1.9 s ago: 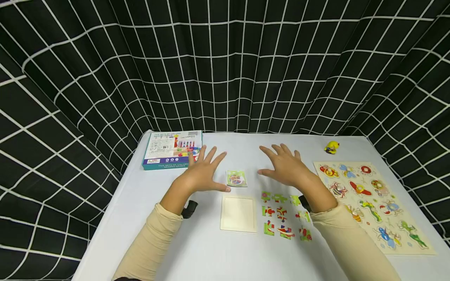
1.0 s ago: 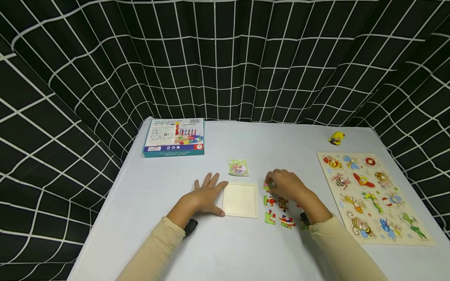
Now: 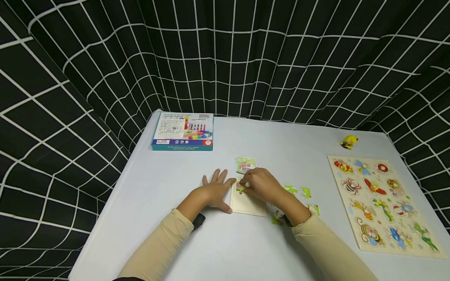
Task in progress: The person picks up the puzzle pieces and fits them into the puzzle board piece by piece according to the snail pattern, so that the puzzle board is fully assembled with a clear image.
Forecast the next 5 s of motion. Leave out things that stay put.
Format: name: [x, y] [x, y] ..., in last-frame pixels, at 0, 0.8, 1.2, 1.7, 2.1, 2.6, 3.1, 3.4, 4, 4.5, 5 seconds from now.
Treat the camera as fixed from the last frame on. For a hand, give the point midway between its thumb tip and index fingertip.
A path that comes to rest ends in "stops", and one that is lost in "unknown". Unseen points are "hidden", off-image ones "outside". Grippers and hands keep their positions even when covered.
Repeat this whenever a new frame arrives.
green edge puzzle piece with clouds: [290, 190] [290, 190] [290, 190] [288, 190] [283, 188] [249, 186] stops
right hand: [247, 188] [246, 190] [277, 186] [296, 192] [289, 190] [254, 188] [253, 189] [254, 189] [300, 188] [313, 194] [309, 191]

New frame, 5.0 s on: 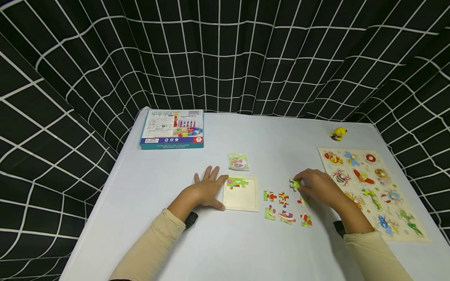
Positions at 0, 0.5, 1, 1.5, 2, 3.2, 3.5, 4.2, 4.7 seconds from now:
green corner puzzle piece with clouds: [295, 184] [252, 185] [251, 184] stops
green and red edge puzzle piece: [270, 196] [270, 196] [270, 196] [270, 195] [270, 195] [246, 193] [233, 191] stops
right hand: [300, 184] [259, 186] [256, 187] [257, 186] [275, 196] [252, 195] [238, 194] stops

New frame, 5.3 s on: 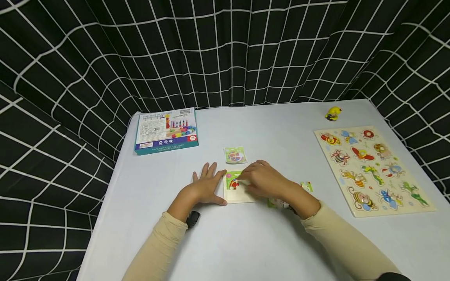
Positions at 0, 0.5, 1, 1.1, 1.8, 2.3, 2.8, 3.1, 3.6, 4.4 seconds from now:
red snail-shell center puzzle piece: [283, 186] [282, 187] [279, 185] [268, 183] [240, 185] stops
pale green edge puzzle piece with red tab: [306, 187] [306, 187] [306, 187] [306, 187] [306, 187] [306, 187] [305, 186] [304, 186] [302, 186] [248, 184]
right hand: [247, 185] [288, 189] [284, 185] [274, 185] [246, 186] [245, 186] [282, 175] [309, 185] [308, 185] [252, 187]

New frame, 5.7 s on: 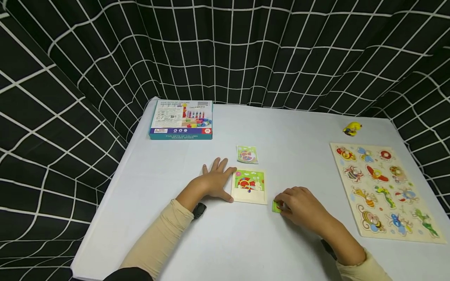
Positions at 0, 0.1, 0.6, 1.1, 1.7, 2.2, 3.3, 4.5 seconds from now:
green L-shaped corner puzzle piece: [277, 206] [273, 203] [240, 195] stops
red and purple striped puzzle piece: [296, 211] [296, 211] [296, 211] [296, 211] [295, 210] [293, 209] [249, 194] [249, 195]
right hand: [283, 208] [279, 205] [248, 196] [246, 196] [287, 208] [295, 211] [253, 196] [311, 214]

